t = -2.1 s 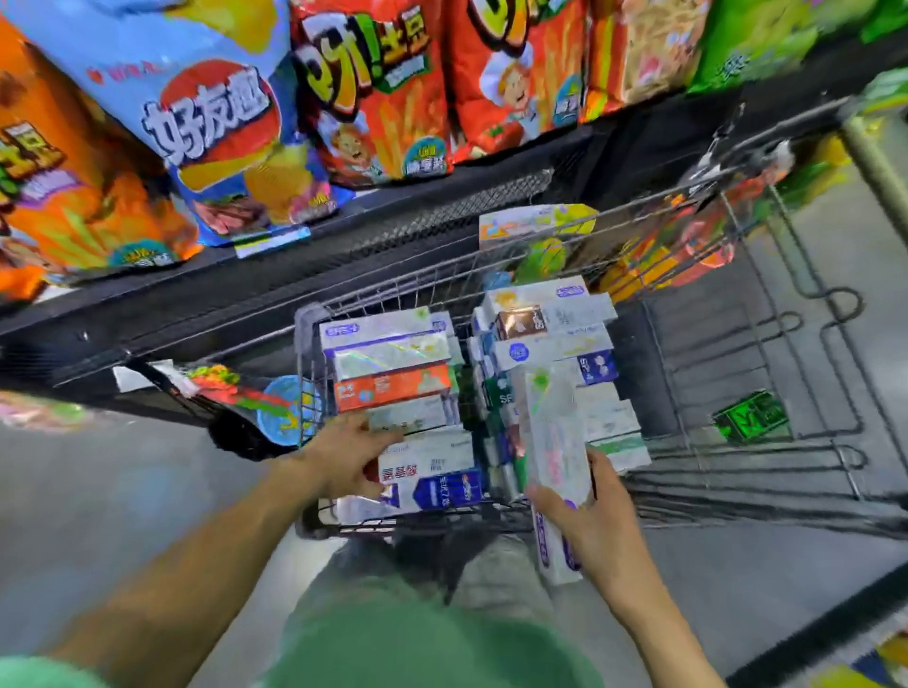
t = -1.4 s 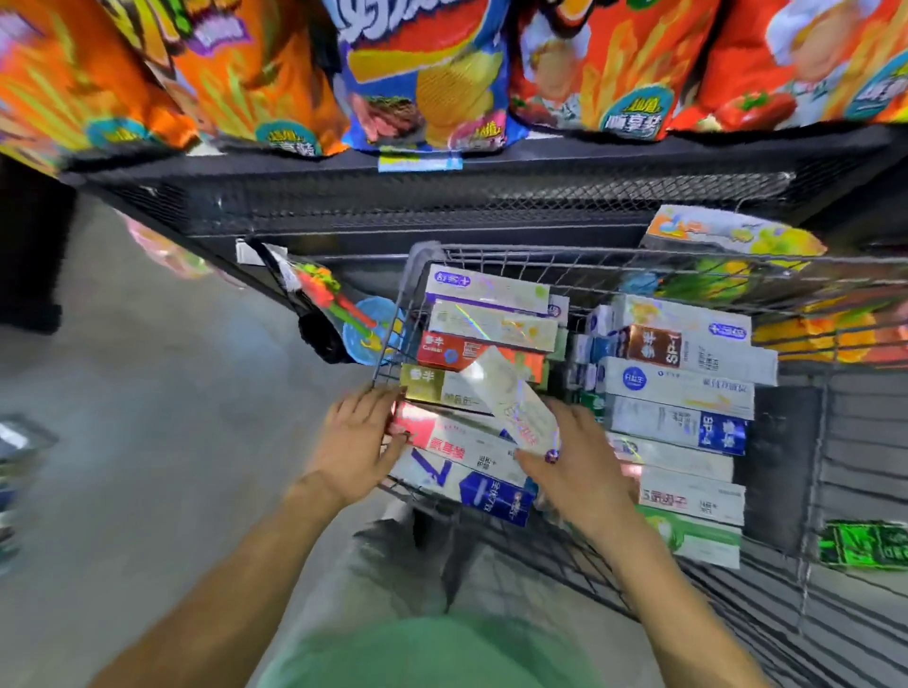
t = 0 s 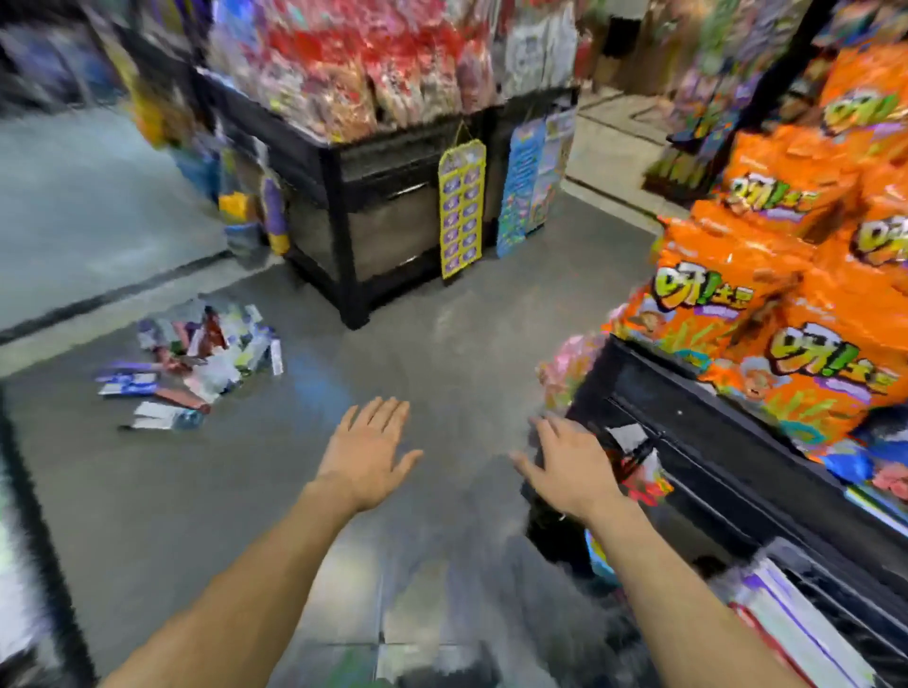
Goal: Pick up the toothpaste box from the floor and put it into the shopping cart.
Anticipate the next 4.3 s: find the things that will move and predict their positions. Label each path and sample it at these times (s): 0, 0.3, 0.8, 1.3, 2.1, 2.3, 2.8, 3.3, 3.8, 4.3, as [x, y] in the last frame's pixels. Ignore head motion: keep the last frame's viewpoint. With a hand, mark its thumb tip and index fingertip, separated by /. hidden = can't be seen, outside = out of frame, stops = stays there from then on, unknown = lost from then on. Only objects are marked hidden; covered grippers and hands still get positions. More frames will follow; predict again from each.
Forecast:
blue and yellow Crest toothpaste box: [253, 350] [253, 350] [253, 350] [253, 350] [253, 350] [261, 346] [246, 340] [210, 214] [205, 90] [328, 145]
white toothpaste box with pink lettering: [277, 357] [277, 357] [277, 357] [277, 357] [277, 357] [280, 359] [277, 343] [240, 204] [239, 88] [341, 169]
left hand: [422, 444]/[405, 397] [243, 403]/[217, 377] [179, 297]/[148, 281] [173, 250]/[162, 255] [254, 349]/[240, 342] [265, 346]/[254, 343] [256, 337]/[241, 337] [213, 203]/[208, 207] [209, 72]/[213, 87] [325, 126]/[346, 142]
right hand: [511, 451]/[535, 431] [341, 377]/[357, 345] [260, 277]/[272, 262] [240, 245]/[255, 240] [273, 351]/[284, 348] [271, 353]/[285, 349] [277, 341]/[277, 341] [236, 196]/[235, 202] [232, 67]/[246, 87] [335, 138]/[365, 158]

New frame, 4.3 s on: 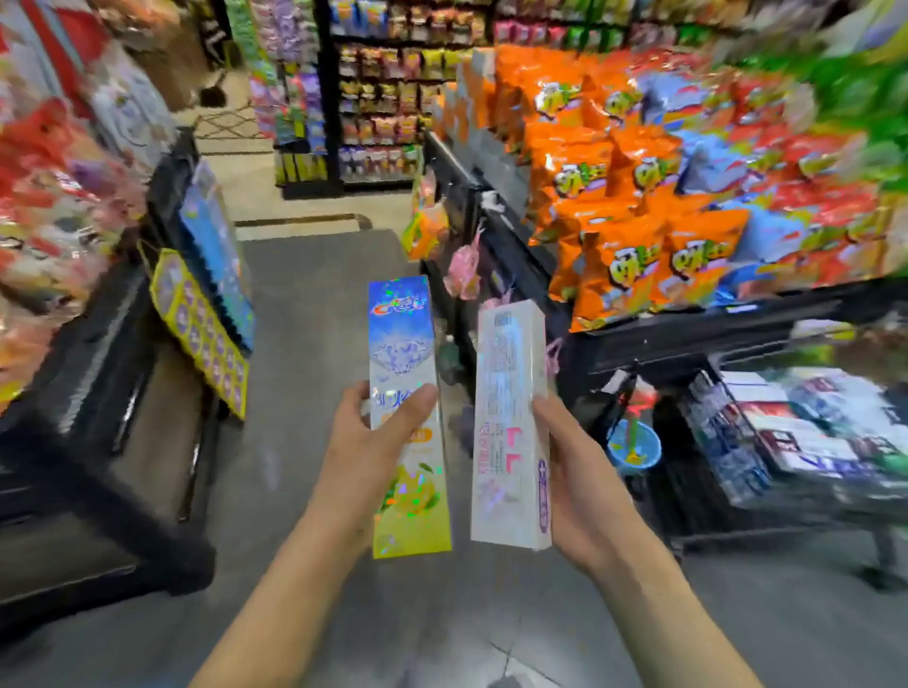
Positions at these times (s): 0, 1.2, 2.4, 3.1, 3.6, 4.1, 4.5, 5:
blue and yellow Crest toothpaste box: [407, 416] [853, 358] [779, 403] [768, 404] hidden hidden hidden hidden
white toothpaste box with pink lettering: [512, 423] outside [838, 376] [754, 385] hidden hidden hidden hidden
left hand: [435, 396]/[412, 389] [897, 358]/[863, 358] [773, 389]/[740, 385] [753, 400]/[721, 380] [755, 392]/[710, 385] [812, 603]/[682, 630] outside outside
right hand: [521, 395]/[494, 383] outside [833, 372]/[826, 366] [757, 389]/[736, 375] [781, 381]/[755, 363] [763, 484]/[681, 450] [622, 666]/[514, 630] outside

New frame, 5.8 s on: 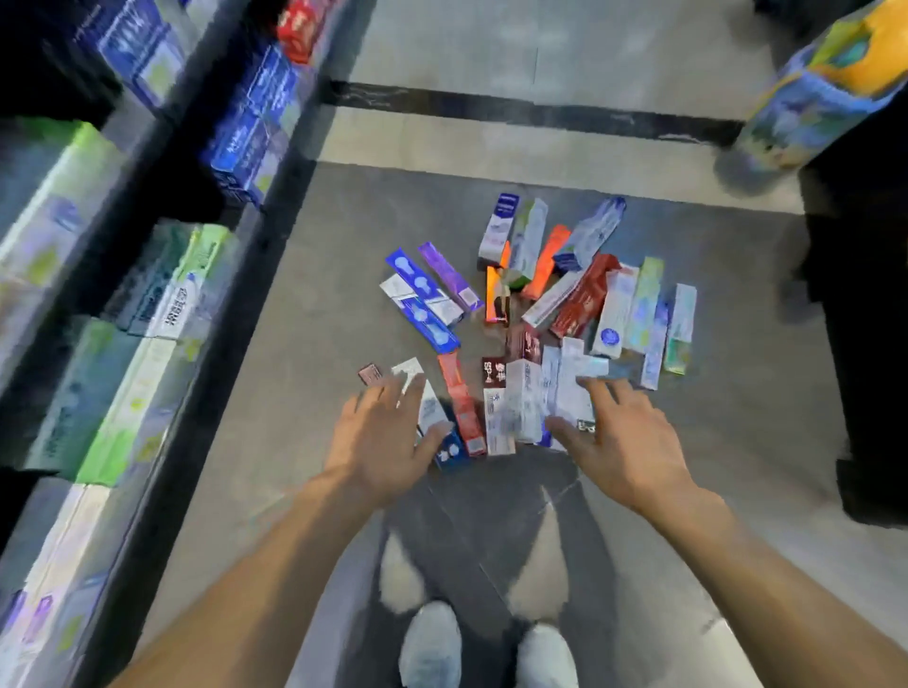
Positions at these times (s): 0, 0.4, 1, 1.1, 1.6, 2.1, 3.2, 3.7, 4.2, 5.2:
left hand: [445, 419]/[416, 377] [455, 408]/[431, 386] [486, 400]/[462, 403] [477, 394]/[458, 402] [446, 395]/[452, 397] unknown
right hand: [548, 418]/[580, 380] [507, 397]/[533, 382] [502, 404]/[531, 399] [496, 407]/[520, 408] [490, 413]/[528, 397] unknown

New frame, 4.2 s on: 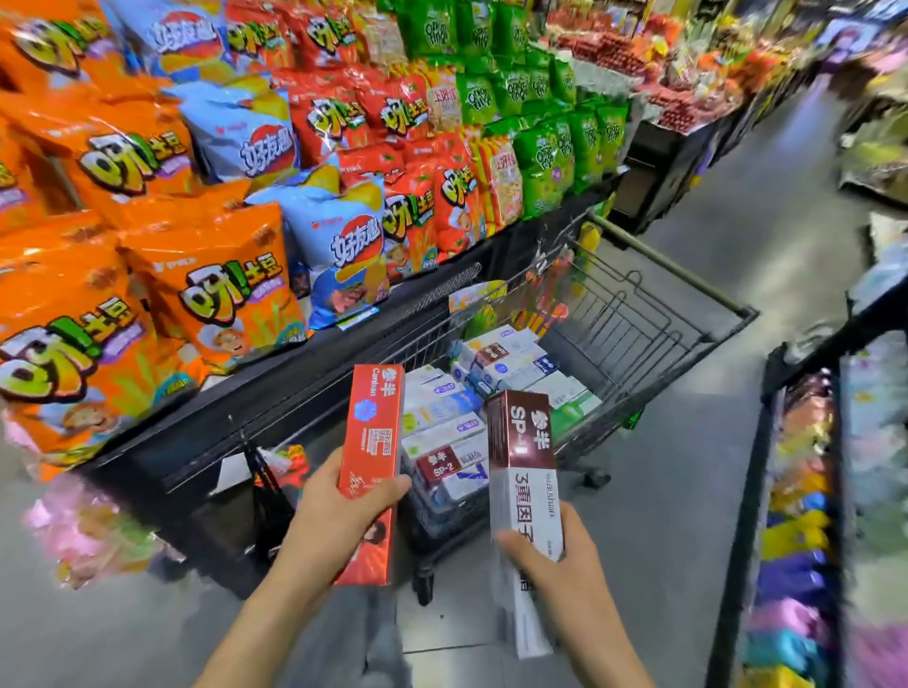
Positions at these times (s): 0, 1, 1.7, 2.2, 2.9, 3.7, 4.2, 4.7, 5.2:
orange-red toothpaste box: [369, 475] [416, 362] [400, 393] [427, 370] [522, 311] [524, 303] [553, 314] hidden hidden
maroon and white SP-1 toothpaste box: [526, 519] [432, 358] [409, 379] [422, 368] [424, 367] [424, 367] hidden hidden hidden
left hand: [413, 485]/[390, 464] [420, 392]/[399, 388] [409, 420]/[379, 415] [436, 403]/[413, 386] [508, 340]/[497, 326] [498, 344]/[487, 328] [404, 466]/[343, 488] unknown
right hand: [496, 545]/[517, 512] [454, 367]/[435, 346] [434, 379]/[410, 365] [444, 365]/[433, 352] [558, 330]/[555, 324] [543, 331]/[536, 325] [439, 404]/[410, 384] outside unknown

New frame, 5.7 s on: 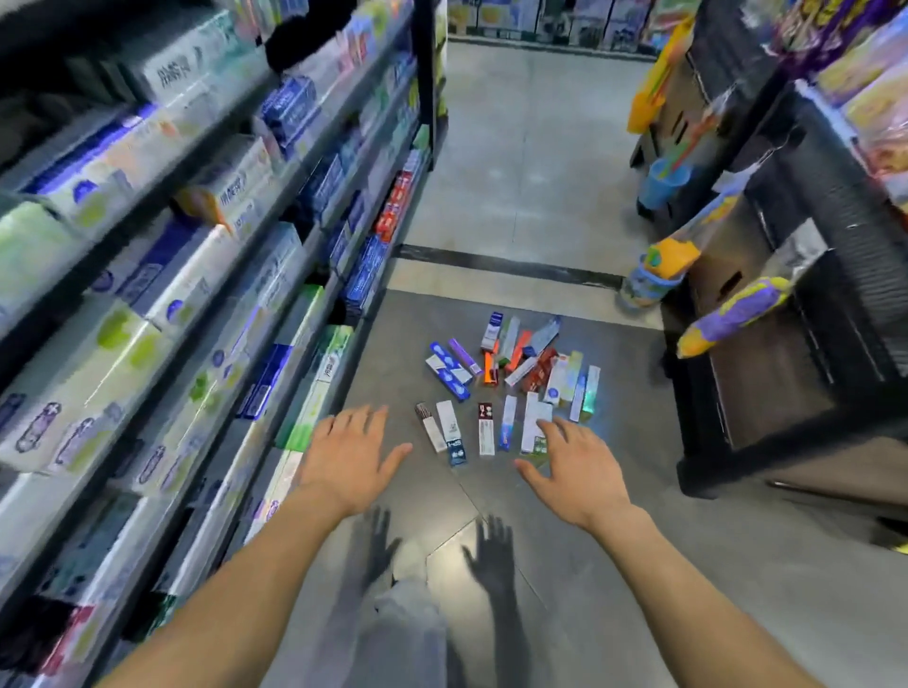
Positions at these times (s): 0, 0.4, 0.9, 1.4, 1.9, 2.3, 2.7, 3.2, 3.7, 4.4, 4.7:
maroon and white SP-4 toothpaste box: [430, 427] [430, 427] [430, 427] [430, 428] [433, 427] [443, 405] [523, 302] [780, 215] outside hidden hidden
teal and white SP-1 toothpaste box: [451, 431] [451, 431] [451, 431] [450, 435] [463, 436] [475, 414] [572, 319] outside outside hidden hidden
left hand: [407, 438]/[375, 418] [420, 403]/[405, 393] [420, 427]/[409, 417] [431, 425]/[420, 420] [434, 427]/[432, 424] [442, 399]/[445, 399] [531, 291]/[532, 292] [812, 205]/[810, 201] outside unknown
right hand: [517, 457]/[541, 419] [471, 408]/[490, 396] [449, 429]/[460, 419] [441, 433]/[456, 432] [458, 429]/[469, 427] [464, 408]/[474, 404] [555, 309]/[570, 309] [895, 233]/outside outside unknown

